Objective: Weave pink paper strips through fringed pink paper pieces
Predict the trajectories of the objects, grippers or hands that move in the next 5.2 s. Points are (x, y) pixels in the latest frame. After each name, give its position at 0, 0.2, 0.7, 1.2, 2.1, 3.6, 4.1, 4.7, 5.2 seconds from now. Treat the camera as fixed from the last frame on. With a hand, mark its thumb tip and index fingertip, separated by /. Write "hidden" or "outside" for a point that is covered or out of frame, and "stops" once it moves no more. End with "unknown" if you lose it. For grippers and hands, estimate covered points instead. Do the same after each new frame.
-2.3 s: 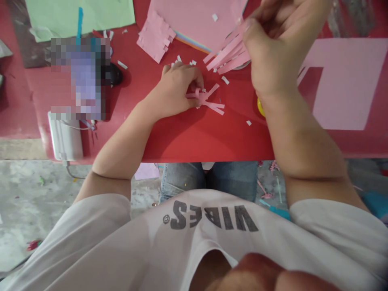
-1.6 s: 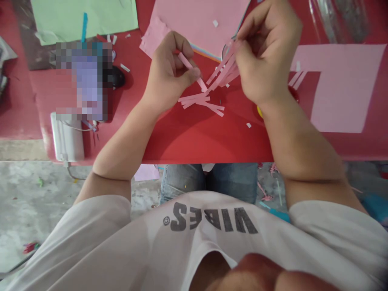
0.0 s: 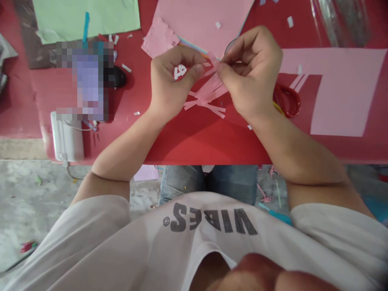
fringed pink paper piece: (212, 84) (211, 81) (207, 87) (206, 89) (207, 90) (206, 74) (206, 75) (208, 83) (205, 75)
pink paper strip: (206, 64) (208, 65) (209, 66) (208, 67) (206, 71) (203, 52) (203, 55) (205, 65) (200, 55)
left hand: (208, 66)/(206, 66) (208, 69)/(207, 70) (208, 75)/(206, 77) (206, 75)/(206, 79) (211, 73)/(205, 81) unknown
right hand: (220, 70)/(231, 60) (221, 69)/(232, 61) (218, 76)/(229, 69) (217, 77)/(227, 71) (214, 78)/(228, 75) (218, 68)/(225, 57) (213, 68)/(225, 51) (215, 75)/(223, 54) (215, 69)/(227, 51)

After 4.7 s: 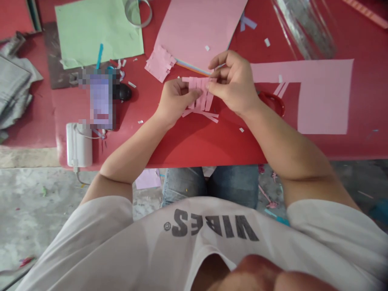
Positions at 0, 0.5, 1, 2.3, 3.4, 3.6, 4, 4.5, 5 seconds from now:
fringed pink paper piece: (201, 94) (198, 88) (202, 88) (180, 71) (182, 73) (180, 69) (181, 62) (188, 66) (192, 67)
pink paper strip: (197, 80) (192, 73) (193, 79) (167, 70) (167, 71) (167, 69) (166, 67) (173, 70) (175, 71)
pink paper strip: hidden hidden hidden (190, 108) (192, 114) (194, 110) (204, 93) (205, 90) (201, 89)
bunch of loose pink paper strips: (201, 113) (201, 113) (201, 113) (189, 110) (192, 115) (195, 115) (198, 111) stops
left hand: (203, 88)/(199, 92) (195, 83)/(194, 83) (183, 69)/(196, 78) (177, 72)/(177, 68) (175, 70)/(175, 68) (175, 70)/(175, 65) (174, 68)/(173, 55) (182, 69)/(180, 55) (184, 71)/(181, 48)
right hand: (206, 87)/(210, 71) (205, 83)/(213, 69) (209, 82)/(217, 63) (200, 109)/(193, 106) (199, 111)/(193, 111) (199, 108)/(191, 105) (204, 76)/(206, 81) (206, 75)/(211, 87) (202, 77)/(210, 86)

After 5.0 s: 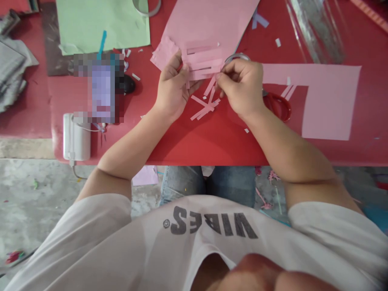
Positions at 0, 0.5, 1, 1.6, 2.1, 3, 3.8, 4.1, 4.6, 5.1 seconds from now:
fringed pink paper piece: (203, 61) (202, 64) (205, 66) (208, 69) (200, 75) (198, 76) (199, 79) stops
pink paper strip: (185, 65) (185, 68) (188, 66) (190, 67) (185, 72) (183, 74) (185, 78) stops
pink paper strip: (210, 86) (209, 84) (208, 87) (209, 89) (207, 93) (204, 89) (205, 90) (205, 89) (205, 91) (207, 93)
left hand: (195, 65)/(194, 40) (190, 69)/(192, 51) (193, 66)/(194, 49) (195, 70)/(198, 56) (204, 84)/(203, 60) (202, 83)/(200, 65) (191, 71)/(201, 67) (191, 68)/(202, 61) (191, 69)/(199, 70) (191, 70)/(200, 70)
right hand: (213, 73)/(220, 83) (210, 75)/(218, 84) (210, 73)/(219, 85) (216, 75)/(222, 85) (210, 80)/(219, 89) (210, 82)/(217, 89) (211, 83)/(218, 88) (214, 82)/(220, 77) (216, 83)/(228, 66) (215, 90)/(225, 67)

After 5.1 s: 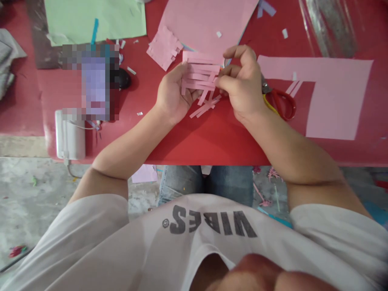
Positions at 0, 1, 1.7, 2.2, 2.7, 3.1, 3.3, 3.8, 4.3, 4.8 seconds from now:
fringed pink paper piece: (201, 71) (204, 70) (203, 71) (202, 72) (208, 63) (209, 58) (204, 59) (205, 61) (207, 57) (203, 62)
pink paper strip: (184, 72) (187, 70) (187, 71) (186, 70) (192, 56) (193, 51) (190, 52) (191, 50) (198, 43) (194, 46)
left hand: (190, 63)/(199, 63) (200, 72)/(202, 65) (212, 81)/(205, 69) (209, 79)/(203, 68) (176, 51)/(199, 60) (214, 78)/(203, 74) (210, 78)/(199, 70) (210, 82)/(193, 52) (208, 77)/(193, 54) (209, 76)/(193, 57)
right hand: (216, 85)/(228, 59) (224, 70)/(228, 60) (219, 80)/(231, 55) (219, 79)/(231, 54) (221, 73)/(235, 56) (218, 78)/(235, 61) (213, 79)/(233, 61) (218, 82)/(233, 60) (209, 85)/(225, 65) unknown

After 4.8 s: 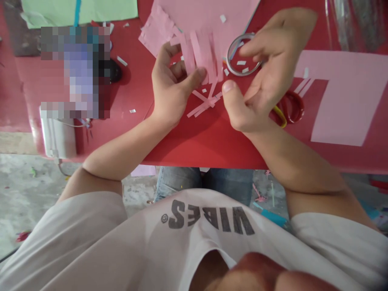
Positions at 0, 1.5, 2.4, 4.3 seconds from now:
pink paper strip: (191, 35) (200, 29) (196, 33) (187, 41)
left hand: (208, 73)/(190, 49) (212, 75)/(197, 59) (195, 62)/(199, 69) (202, 63)/(187, 86)

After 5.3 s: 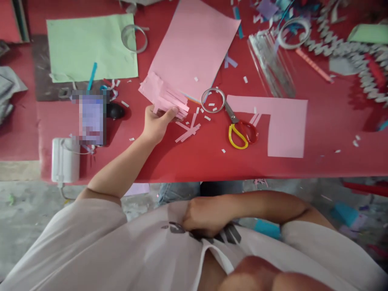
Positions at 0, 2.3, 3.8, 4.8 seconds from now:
fringed pink paper piece: (170, 100) (175, 124) (185, 124) (190, 117)
pink paper strip: (159, 94) (163, 116) (178, 114) (184, 107)
pink paper strip: (179, 109) (183, 135) (189, 131) (192, 125)
left hand: (176, 107)/(174, 111) (179, 130)/(179, 128) (191, 134)/(190, 131) (194, 127)/(189, 117)
right hand: (198, 240)/(195, 236) (187, 221)/(182, 207) (196, 126)/(199, 130) (193, 122)/(199, 124)

